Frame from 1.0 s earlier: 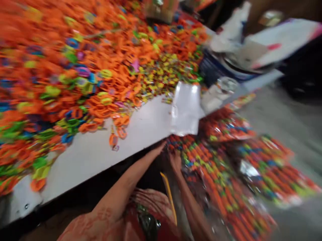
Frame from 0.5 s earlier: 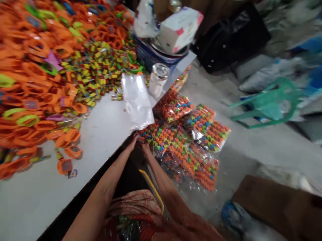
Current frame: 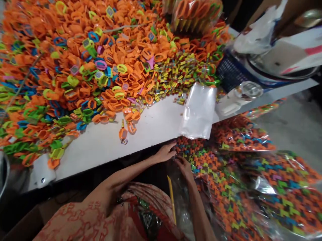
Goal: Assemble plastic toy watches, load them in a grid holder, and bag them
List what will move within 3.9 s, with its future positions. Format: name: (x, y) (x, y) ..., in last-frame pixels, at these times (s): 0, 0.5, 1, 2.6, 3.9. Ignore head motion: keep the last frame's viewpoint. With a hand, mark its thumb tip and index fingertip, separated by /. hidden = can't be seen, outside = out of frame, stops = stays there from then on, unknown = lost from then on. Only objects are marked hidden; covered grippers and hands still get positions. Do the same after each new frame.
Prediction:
bunch of mostly orange toy watches: (123, 134) (120, 131) (105, 133) (115, 133) (108, 134)
left hand: (175, 150)/(178, 145) (117, 147)/(117, 137) (86, 154)/(84, 144) outside unknown
right hand: (172, 155)/(173, 156) (120, 134)/(122, 127) (111, 132)/(109, 129) (117, 142)/(122, 139) (111, 142)/(115, 141)

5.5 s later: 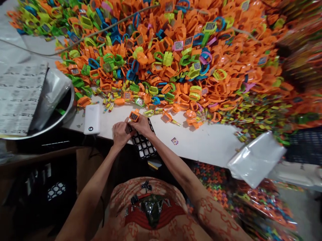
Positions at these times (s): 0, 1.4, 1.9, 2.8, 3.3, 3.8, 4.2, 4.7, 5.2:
bunch of mostly orange toy watches: (134, 116) hidden hidden (129, 122) (129, 120) (125, 119) (127, 120) (128, 117) (131, 117)
right hand: (129, 122)/(132, 122) (144, 116)/(148, 113) (136, 121)/(138, 120) (136, 125)/(130, 125) (137, 124)/(131, 124) (167, 121)/(166, 124) (162, 124)/(163, 125) (144, 121)/(145, 119) (139, 118)/(140, 118)

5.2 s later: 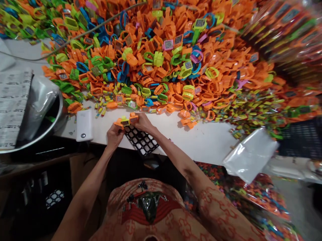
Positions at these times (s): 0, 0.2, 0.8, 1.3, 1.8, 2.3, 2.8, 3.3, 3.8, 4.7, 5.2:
bunch of mostly orange toy watches: (125, 121) (124, 120) (123, 117) (117, 124) (120, 125) (124, 122) (122, 118) (123, 118) (125, 121) (128, 121) (133, 116)
left hand: (125, 128)/(123, 125) (125, 127)/(123, 124) (130, 119)/(125, 111) (125, 121)/(122, 118) (127, 123)/(123, 119) (127, 124)/(124, 115) (123, 121)/(122, 109) (125, 119)/(122, 110) (129, 121)/(126, 113) (131, 122)/(128, 114) (132, 120)/(131, 109)
right hand: (133, 122)/(133, 122) (132, 122)/(130, 122) (130, 124)/(127, 121) (156, 118)/(153, 116) (137, 126)/(140, 124) (125, 126)/(126, 126) (200, 118)/(196, 116) (200, 121)/(197, 119) (154, 124)/(158, 123) (134, 119)/(137, 117) (134, 120)/(135, 119)

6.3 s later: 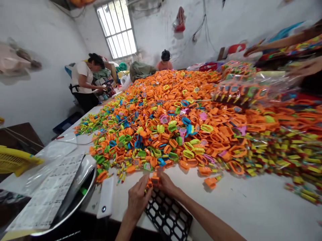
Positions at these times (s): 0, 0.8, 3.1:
bunch of mostly orange toy watches: (153, 181) (153, 177) (147, 185)
left hand: (147, 187)/(150, 175) (153, 183)/(151, 171) (143, 199)/(141, 195)
right hand: (151, 184)/(153, 184) (155, 183)/(152, 182) (149, 203)/(151, 205)

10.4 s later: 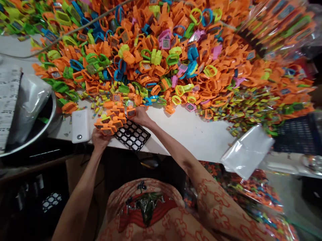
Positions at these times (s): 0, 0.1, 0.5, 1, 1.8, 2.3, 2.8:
green toy watch: hidden hidden hidden (174, 114) (176, 112) (139, 130) (116, 139)

